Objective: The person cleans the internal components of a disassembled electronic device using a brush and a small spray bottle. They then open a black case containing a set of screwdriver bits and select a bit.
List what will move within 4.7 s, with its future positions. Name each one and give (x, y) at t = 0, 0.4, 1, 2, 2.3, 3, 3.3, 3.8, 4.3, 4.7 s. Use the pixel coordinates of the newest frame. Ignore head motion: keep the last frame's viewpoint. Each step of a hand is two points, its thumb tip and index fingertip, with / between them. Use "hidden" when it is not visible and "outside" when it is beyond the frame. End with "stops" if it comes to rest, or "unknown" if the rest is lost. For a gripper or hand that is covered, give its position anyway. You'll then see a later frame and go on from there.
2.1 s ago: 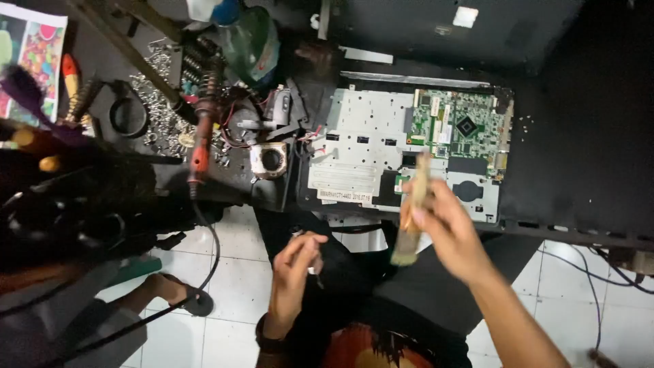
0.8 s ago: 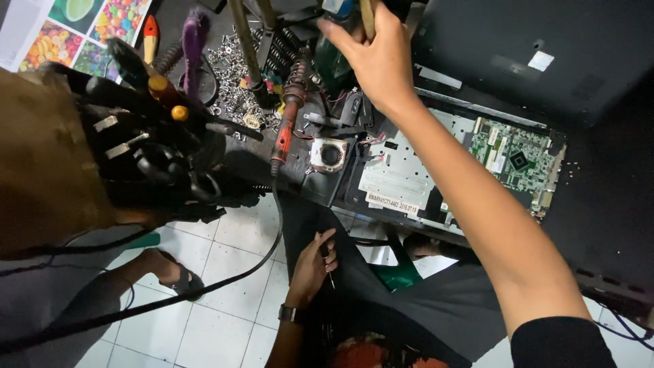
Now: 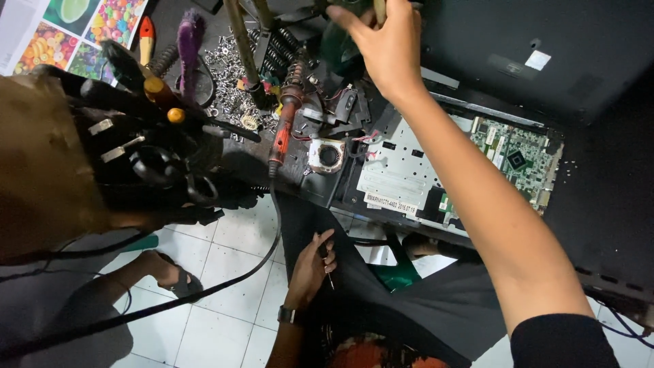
wooden-handled paintbrush: (380, 12) (425, 54) (415, 66) (389, 85) (380, 93) (365, 99) (363, 101) (420, 127) (554, 163) (527, 141)
black and white screwdriver: (326, 262) (327, 261) (326, 259) (299, 225) (299, 224) (293, 225) (292, 224) (293, 236) (302, 261) (301, 259)
black screwdriver bit case: (336, 141) (336, 141) (336, 141) (327, 144) (320, 146) (314, 143) (312, 142) (322, 133) stops
left hand: (314, 235)/(332, 230) (315, 235)/(333, 229) (317, 236)/(333, 229) (330, 215)/(310, 206) (332, 207)/(301, 197) (318, 204)/(297, 196) (318, 206)/(295, 195) (307, 226)/(304, 220) (314, 255)/(306, 244) (312, 253)/(304, 244)
right hand: (331, 10)/(371, 20) (401, 54)/(415, 54) (382, 89)/(418, 69) (364, 125)/(389, 81) (364, 135)/(378, 90) (352, 126)/(367, 89) (347, 125)/(365, 89) (403, 131)/(415, 145) (545, 159)/(542, 162) (516, 138)/(515, 141)

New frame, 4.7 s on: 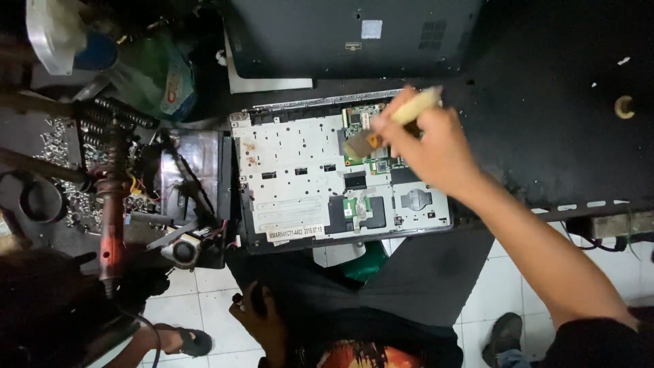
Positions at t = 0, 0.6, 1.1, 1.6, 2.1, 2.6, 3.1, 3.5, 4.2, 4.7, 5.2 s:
wooden-handled paintbrush: (390, 123) (406, 79) (456, 81) (471, 89) (488, 90) (491, 137) (487, 144) (475, 121) (416, 116) (386, 96) (400, 76)
right hand: (378, 125)/(381, 127) (383, 75)/(395, 84) (437, 80)/(448, 86) (453, 87)/(468, 94) (468, 91)/(481, 92) (477, 140)/(479, 142) (469, 151)/(472, 154) (458, 125)/(459, 121) (399, 118)/(407, 118) (368, 95)/(380, 100) (377, 72)/(390, 81)

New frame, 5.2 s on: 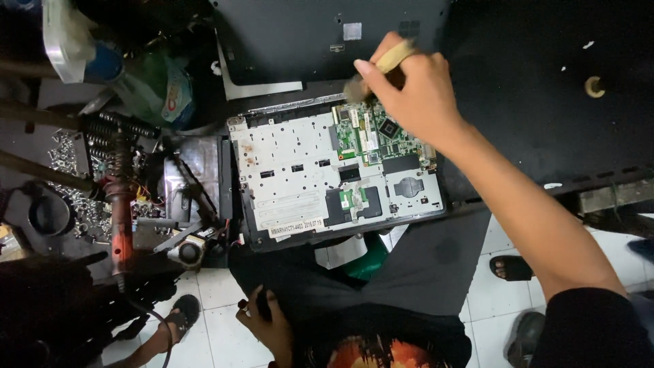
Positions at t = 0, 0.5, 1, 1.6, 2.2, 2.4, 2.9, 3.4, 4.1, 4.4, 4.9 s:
wooden-handled paintbrush: (380, 68) (428, 68) (440, 81) (433, 120) (457, 137) (458, 152) (448, 124) (380, 108) (353, 116) (340, 127) (393, 77)
right hand: (359, 66)/(372, 74) (411, 61)/(424, 73) (425, 76)/(438, 92) (415, 124)/(426, 120) (440, 137)/(451, 142) (439, 152)/(454, 162) (428, 124)/(438, 128) (366, 120)/(373, 117) (334, 137)/(343, 138) (329, 144)/(341, 146) (377, 79)/(392, 81)

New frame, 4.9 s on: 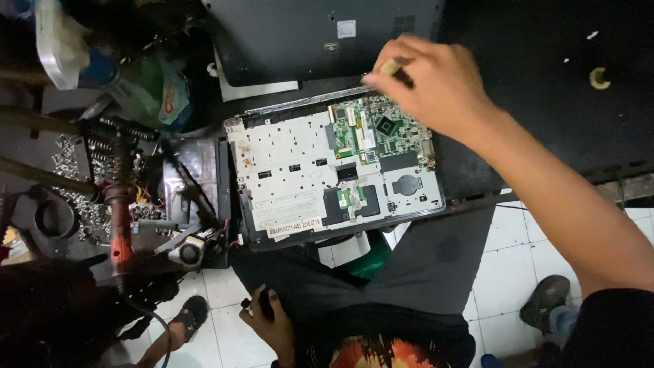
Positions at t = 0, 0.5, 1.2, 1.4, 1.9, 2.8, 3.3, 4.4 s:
wooden-handled paintbrush: (386, 74) (443, 92) (450, 167) (394, 187) (312, 183) (320, 189) stops
black and white screwdriver: (265, 305) (264, 305) (264, 304) (265, 304) (263, 305) (356, 275) (380, 240) (397, 129)
left hand: (272, 294)/(264, 288) (271, 294)/(264, 288) (270, 291)/(263, 287) (271, 292)/(263, 287) (269, 294)/(261, 288) (352, 285)/(351, 279) (325, 304)/(337, 263) (268, 288)/(268, 280)
right hand: (370, 76)/(385, 77) (423, 95)/(434, 100) (432, 168)/(443, 174) (373, 194)/(382, 197) (337, 192)/(334, 172) (363, 291)/(354, 257) (382, 247)/(392, 208) (386, 140)/(421, 105)

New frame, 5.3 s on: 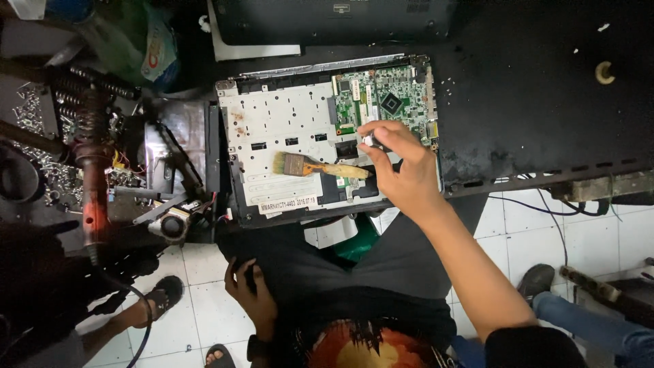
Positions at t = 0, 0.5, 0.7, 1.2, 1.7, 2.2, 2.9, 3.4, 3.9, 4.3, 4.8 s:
black and white screwdriver: (372, 139) (383, 128) (384, 129) (385, 125) (382, 123) (383, 123) (382, 125) (384, 126) (387, 124) (382, 125) (388, 125)
right hand: (367, 147)/(369, 131) (367, 138)/(394, 116) (369, 140)/(396, 124) (368, 140)/(394, 107) (364, 143)/(401, 109) (364, 145)/(399, 108) (362, 147)/(395, 106) (363, 148)/(401, 109) (369, 145)/(406, 106) (366, 146)/(396, 108) (369, 148)/(408, 111)

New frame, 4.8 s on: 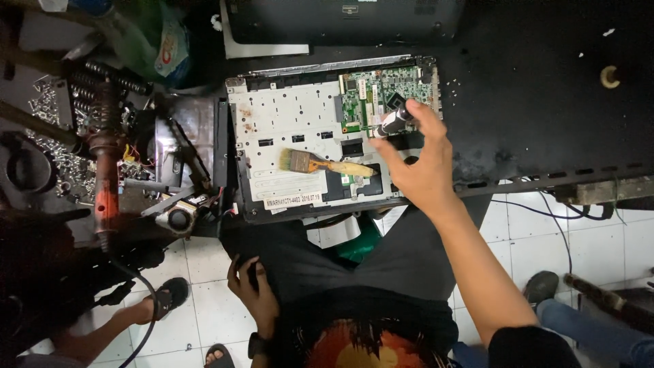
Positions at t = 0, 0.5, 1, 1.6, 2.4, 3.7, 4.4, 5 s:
black and white screwdriver: (393, 123) (410, 119) (489, 150) (574, 199) (454, 239) (417, 26) (389, 24) (357, 44)
left hand: (258, 267)/(258, 259) (256, 265)/(241, 253) (379, 231)/(381, 218) (464, 184)/(462, 179) (453, 91)/(455, 90) (282, 277)/(256, 262) (279, 270)/(255, 258) (278, 270)/(256, 258)
right hand: (374, 145)/(413, 109) (387, 134)/(436, 100) (446, 169)/(541, 124) (523, 205)/(650, 198) (430, 241)/(473, 236) (382, 45)/outside (360, 45)/outside (342, 63)/(367, 24)

